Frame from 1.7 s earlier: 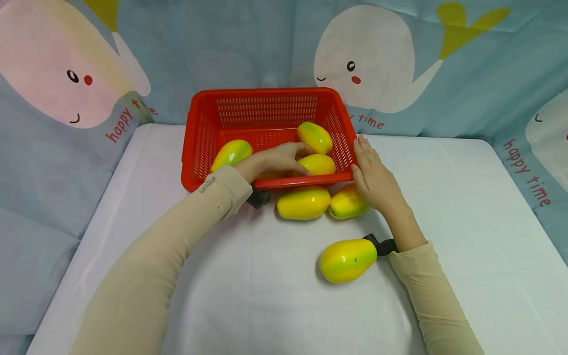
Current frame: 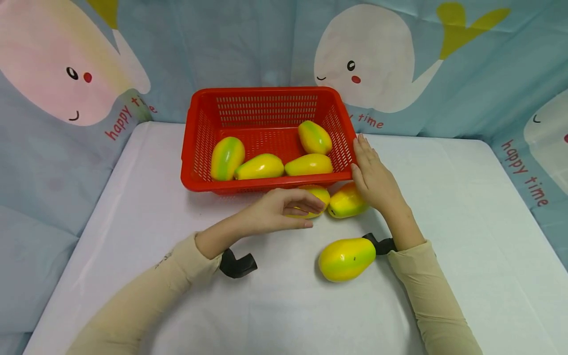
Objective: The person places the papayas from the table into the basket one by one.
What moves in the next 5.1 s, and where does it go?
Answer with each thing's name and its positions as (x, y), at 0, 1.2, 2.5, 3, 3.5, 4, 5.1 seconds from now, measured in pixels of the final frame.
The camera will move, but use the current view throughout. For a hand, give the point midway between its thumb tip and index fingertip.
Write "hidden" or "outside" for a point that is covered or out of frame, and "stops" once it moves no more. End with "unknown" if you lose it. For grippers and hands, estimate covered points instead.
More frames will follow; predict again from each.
yellow-green papaya: (347, 259) (348, 259) hidden (347, 259) (344, 250) (327, 228) (274, 149)
left hand: (312, 217) (340, 262) unknown

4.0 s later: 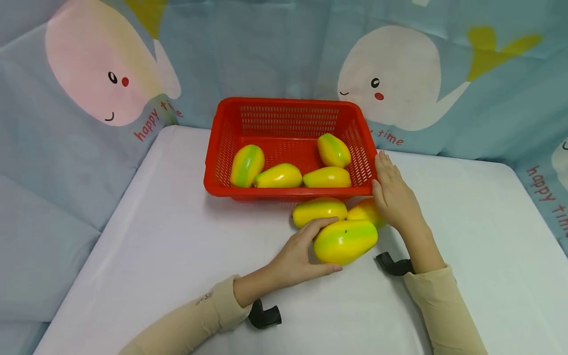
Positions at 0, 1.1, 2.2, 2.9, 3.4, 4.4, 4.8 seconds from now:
yellow-green papaya: (345, 242) (298, 159) (294, 140) (273, 115) (273, 120) (273, 136) (272, 137)
left hand: (335, 245) (287, 158) (287, 137) (263, 110) (262, 116) (258, 125) (256, 123)

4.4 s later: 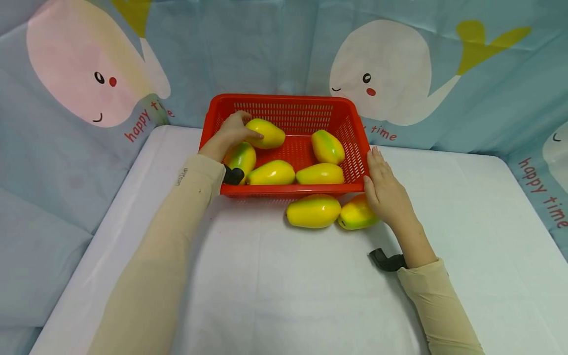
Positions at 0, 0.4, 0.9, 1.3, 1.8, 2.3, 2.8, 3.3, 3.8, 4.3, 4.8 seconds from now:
left hand: (250, 124) (248, 121) (251, 112) (255, 114) (273, 192) (278, 221) (286, 216) (290, 212) (292, 214) (293, 217) (294, 219)

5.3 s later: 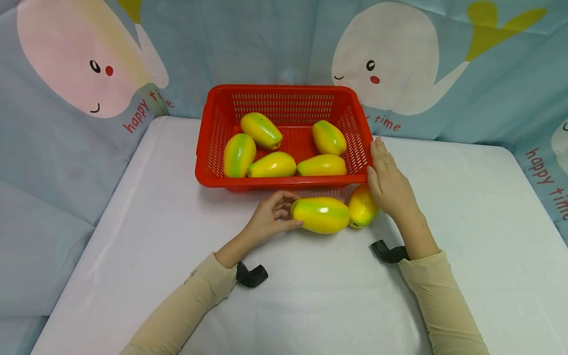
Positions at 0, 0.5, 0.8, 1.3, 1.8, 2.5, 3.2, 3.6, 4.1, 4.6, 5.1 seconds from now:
yellow-green papaya: (320, 215) (322, 213) (324, 210) (321, 186) (315, 157) (304, 143) stops
left hand: (294, 212) (294, 212) (297, 210) (291, 191) (290, 159) (286, 139) (285, 141) (285, 140) (282, 135) (285, 132) (293, 159)

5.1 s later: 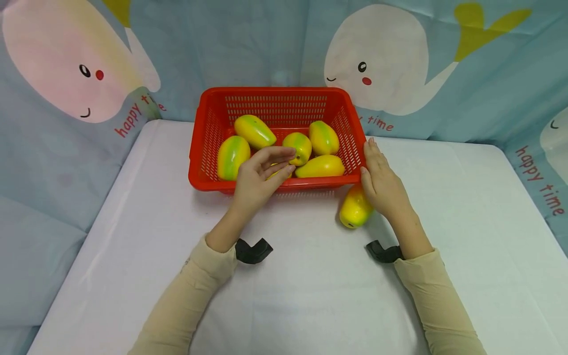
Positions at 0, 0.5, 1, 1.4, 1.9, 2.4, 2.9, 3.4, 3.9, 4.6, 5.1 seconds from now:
yellow-green papaya: (356, 207) (356, 207) (356, 207) (356, 207) (356, 207) (355, 205) (339, 208) (318, 215) (310, 219) (299, 230) (299, 238)
left hand: (287, 160) (299, 175) (323, 200) (330, 209) (345, 207) (346, 206) (324, 211) (301, 219) (291, 225) (280, 238) (279, 245)

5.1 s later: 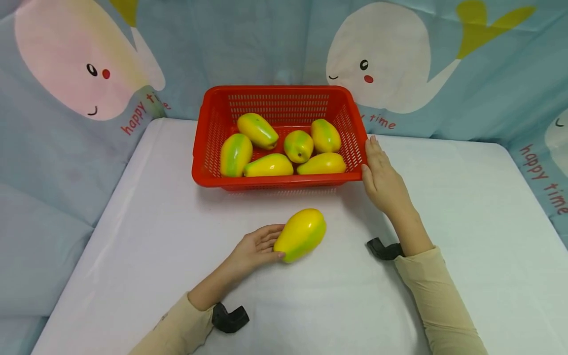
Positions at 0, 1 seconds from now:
yellow-green papaya: (300, 235) (285, 194)
left hand: (280, 241) (260, 205)

